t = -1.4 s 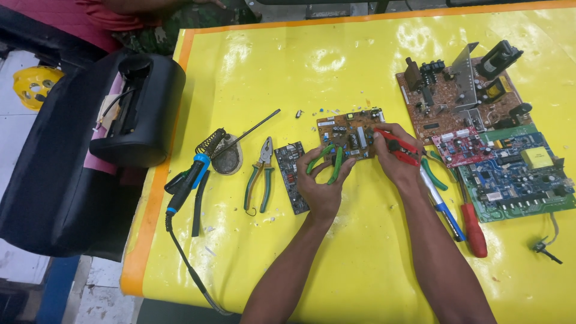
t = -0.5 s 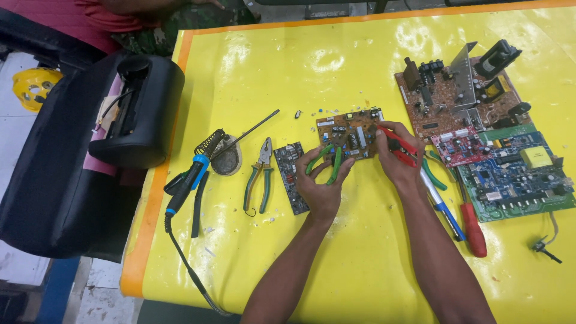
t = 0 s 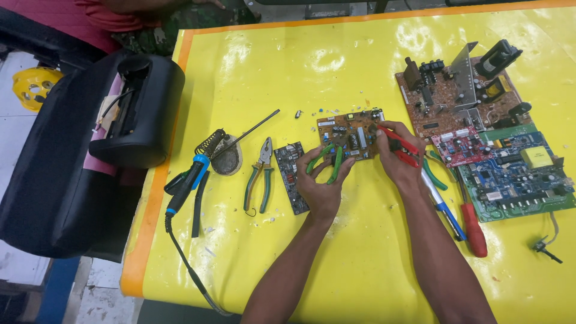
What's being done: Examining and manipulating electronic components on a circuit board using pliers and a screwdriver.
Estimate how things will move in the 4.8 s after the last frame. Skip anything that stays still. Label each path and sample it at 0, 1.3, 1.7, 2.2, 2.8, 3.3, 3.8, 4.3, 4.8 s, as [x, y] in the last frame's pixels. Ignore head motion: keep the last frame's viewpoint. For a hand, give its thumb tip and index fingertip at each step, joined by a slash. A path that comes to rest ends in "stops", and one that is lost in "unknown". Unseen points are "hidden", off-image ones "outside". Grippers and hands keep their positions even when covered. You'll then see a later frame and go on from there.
green-handled cutters: [328, 159] [327, 158] [329, 159] [328, 159] [329, 159] [324, 158] [321, 157] [316, 156] [316, 155]
red-handled cutters: [397, 144] [393, 145] [395, 146] [392, 147] [387, 147] [379, 147] [386, 147] [390, 146] [395, 143]
left hand: [354, 162]/[319, 152] [354, 161]/[318, 151] [355, 163]/[320, 152] [356, 163]/[319, 152] [356, 163]/[320, 152] [351, 163]/[314, 154] [346, 160]/[310, 153] [336, 157]/[302, 155] [333, 156]/[301, 155]
right hand: [380, 133]/[378, 125] [376, 137]/[373, 129] [377, 135]/[375, 128] [376, 138]/[374, 131] [371, 137]/[371, 128] [365, 138]/[365, 129] [371, 138]/[369, 130] [374, 137]/[373, 128] [376, 135]/[375, 126]

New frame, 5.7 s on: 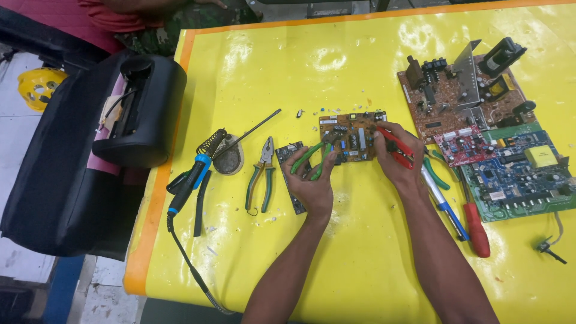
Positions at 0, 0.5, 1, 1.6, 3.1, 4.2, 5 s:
green-handled cutters: [316, 156] [317, 156] [327, 159] stops
left hand: [334, 155]/[302, 154] [337, 158]/[304, 155] [353, 162]/[317, 153] [351, 161]/[316, 152] [354, 163]/[318, 152] stops

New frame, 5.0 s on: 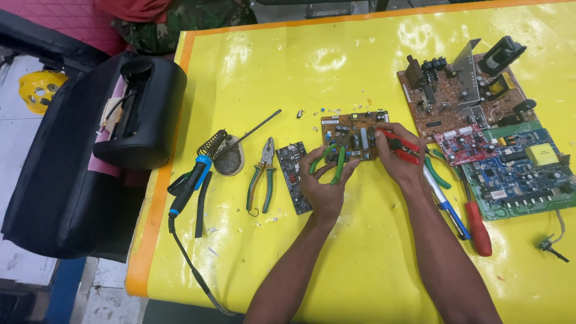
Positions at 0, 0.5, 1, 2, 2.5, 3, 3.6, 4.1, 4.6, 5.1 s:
green-handled cutters: [331, 158] [326, 156] [308, 140] [319, 149] [322, 150] stops
left hand: [358, 162]/[322, 152] [353, 162]/[314, 152] [328, 145]/[295, 142] [344, 153]/[308, 148] [346, 155]/[310, 149] [346, 155]/[311, 149] stops
right hand: [378, 135]/[375, 128] [382, 134]/[384, 124] stops

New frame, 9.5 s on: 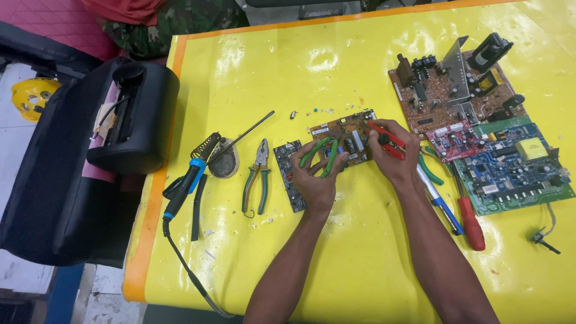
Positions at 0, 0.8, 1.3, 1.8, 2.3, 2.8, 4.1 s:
red-handled cutters: [386, 139] [383, 139] [381, 138] [380, 138] [374, 139] [357, 149] [387, 144]
left hand: [347, 156]/[311, 147] [351, 160]/[316, 148] [354, 164]/[319, 150] [352, 161]/[316, 149] [357, 166]/[322, 152] [340, 162]/[303, 153] [345, 161]/[309, 151]
right hand: [373, 133]/[372, 125] [371, 134]/[369, 124] [369, 132]/[369, 121] [363, 137]/[366, 120] [361, 135]/[364, 119] [349, 151]/[340, 132] [375, 137]/[372, 128]

